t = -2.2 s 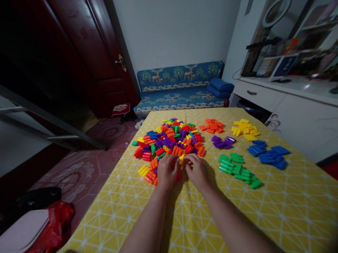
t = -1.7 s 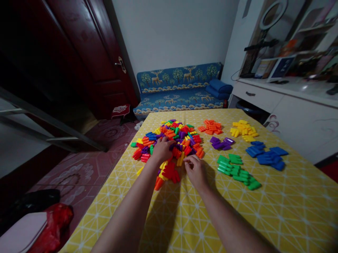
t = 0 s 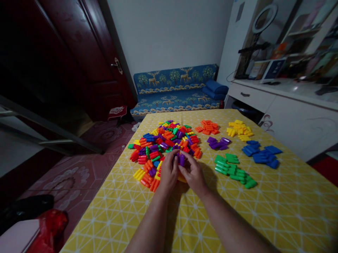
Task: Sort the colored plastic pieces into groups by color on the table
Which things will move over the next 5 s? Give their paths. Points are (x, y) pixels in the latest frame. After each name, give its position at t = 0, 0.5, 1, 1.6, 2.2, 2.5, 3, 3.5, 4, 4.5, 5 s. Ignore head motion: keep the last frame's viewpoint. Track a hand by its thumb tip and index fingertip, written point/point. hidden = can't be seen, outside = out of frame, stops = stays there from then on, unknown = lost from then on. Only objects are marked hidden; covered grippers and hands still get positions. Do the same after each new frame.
purple plastic piece: (182, 160) (212, 146) (211, 143) stops
purple plastic piece: hidden hidden (172, 153) (182, 156) (211, 149) (213, 149) stops
bunch of red plastic pieces: hidden hidden hidden hidden hidden hidden hidden hidden (181, 160) (203, 151) (197, 156)
left hand: (176, 158)/(179, 151) (174, 163)/(176, 149) (172, 158)/(172, 149) (180, 158)/(178, 151) (177, 160)/(178, 152) (170, 158)/(172, 153) (158, 161)/(154, 152) (161, 155)/(159, 151) (179, 160)/(182, 151) (201, 193)/(199, 170) (173, 162)/(179, 159)
right hand: (181, 164)/(181, 151) (204, 152)/(213, 144) (201, 148)/(203, 140) (181, 159)/(179, 152) (206, 152)/(212, 145) (203, 152)/(203, 147) (188, 160)/(185, 154) (181, 163)/(178, 160) (181, 161)/(180, 155) (203, 151)/(204, 148) (194, 155)/(195, 151)

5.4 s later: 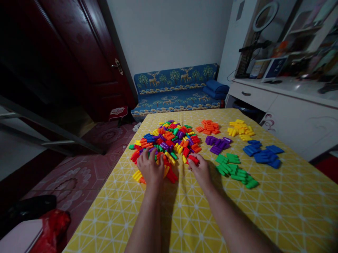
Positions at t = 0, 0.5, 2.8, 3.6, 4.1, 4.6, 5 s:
bunch of red plastic pieces: (193, 160) (187, 162) (309, 187) stops
pile of blue plastic pieces: (263, 153) (263, 153) (260, 151) (270, 149) (258, 147) (256, 144) (261, 149)
right hand: (189, 159)/(189, 157) (184, 162)/(184, 158) (253, 153)/(272, 144) (236, 144)/(241, 142) (243, 147)/(251, 141) (240, 143)/(248, 140) (197, 163)/(199, 149)

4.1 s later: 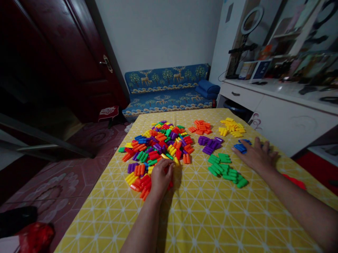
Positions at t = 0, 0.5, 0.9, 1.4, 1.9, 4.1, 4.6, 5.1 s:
small bunch of red plastic pieces: hidden hidden hidden hidden hidden (197, 160) (191, 161) (189, 163)
left hand: (172, 164)/(176, 164) (172, 164)/(175, 164) (170, 162)/(173, 160) (147, 198)/(145, 175) (169, 160)/(168, 155) (186, 185)/(185, 179) (177, 166)/(178, 168) (173, 162)/(175, 164)
right hand: (234, 147)/(242, 141) (232, 142)/(239, 139) (190, 165)/(192, 151) (169, 193)/(166, 167) (178, 171)/(179, 157) (200, 157)/(199, 155) (192, 160)/(193, 157) (189, 163)/(191, 160)

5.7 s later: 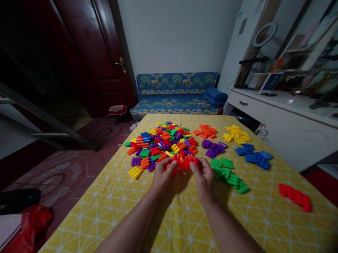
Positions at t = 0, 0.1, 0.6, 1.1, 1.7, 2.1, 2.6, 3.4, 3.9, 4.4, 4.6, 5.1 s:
small bunch of red plastic pieces: (187, 163) (183, 166) (240, 159) (270, 181) stops
orange plastic piece: hidden hidden hidden hidden (182, 166) (178, 165) (210, 146) (214, 129) hidden hidden hidden hidden
orange plastic piece: hidden hidden hidden hidden hidden hidden hidden hidden (176, 160) (188, 168) (190, 169) (189, 170)
left hand: (178, 162)/(179, 161) (183, 167)/(185, 166) (182, 166)/(184, 163) (181, 166)/(183, 166) (166, 161)/(170, 151) (173, 162)/(171, 152) (175, 160)/(174, 157) (175, 164)/(177, 160) (181, 165)/(178, 155) (179, 171)/(182, 156) (160, 160)/(163, 147) (161, 157)/(164, 154)
right hand: (192, 163)/(192, 161) (187, 167)/(186, 163) (239, 157)/(239, 155) (270, 172)/(273, 177) (186, 172)/(180, 158) (186, 166)/(179, 160) (212, 144)/(211, 141) (216, 130)/(215, 128) (187, 168)/(184, 160) (187, 169)/(186, 162) stops

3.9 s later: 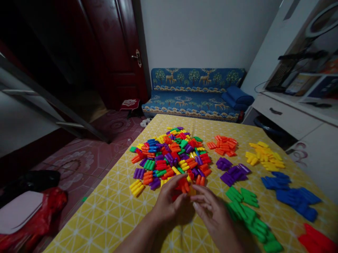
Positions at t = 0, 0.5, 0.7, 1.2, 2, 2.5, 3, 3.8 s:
orange plastic piece: (183, 186) (196, 197) (199, 200) (198, 201) (198, 215) (317, 240) (297, 241) outside
red plastic piece: hidden hidden (168, 173) (167, 174) (185, 205) (293, 213) (312, 239) (297, 248)
left hand: (189, 194)/(186, 178) (186, 202)/(191, 183) (164, 178)/(170, 163) (166, 175)/(170, 171) (190, 208)/(185, 208) (182, 197)/(188, 199) (180, 191)/(183, 199) (175, 185)/(179, 192)
right hand: (196, 202)/(193, 186) (195, 198)/(195, 186) (196, 199)/(197, 187) (196, 200)/(197, 188) (190, 211)/(187, 199) (282, 215)/(292, 206) (279, 227)/(277, 215) (224, 180)/(223, 181)

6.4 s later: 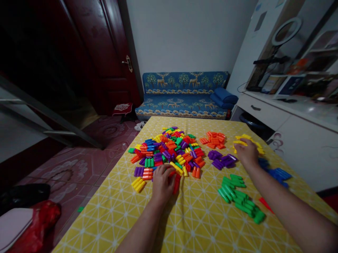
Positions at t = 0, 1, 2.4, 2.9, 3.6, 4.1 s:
orange plastic piece: (295, 228) (295, 228) (295, 228) (295, 228) (215, 154) hidden
red plastic piece: hidden (188, 174) (222, 179) (267, 194) stops
left hand: (173, 174)/(177, 171) (181, 181)/(181, 171) (183, 184)/(185, 186) (182, 183)/(185, 183) (177, 179)/(181, 179) (177, 178)/(181, 177)

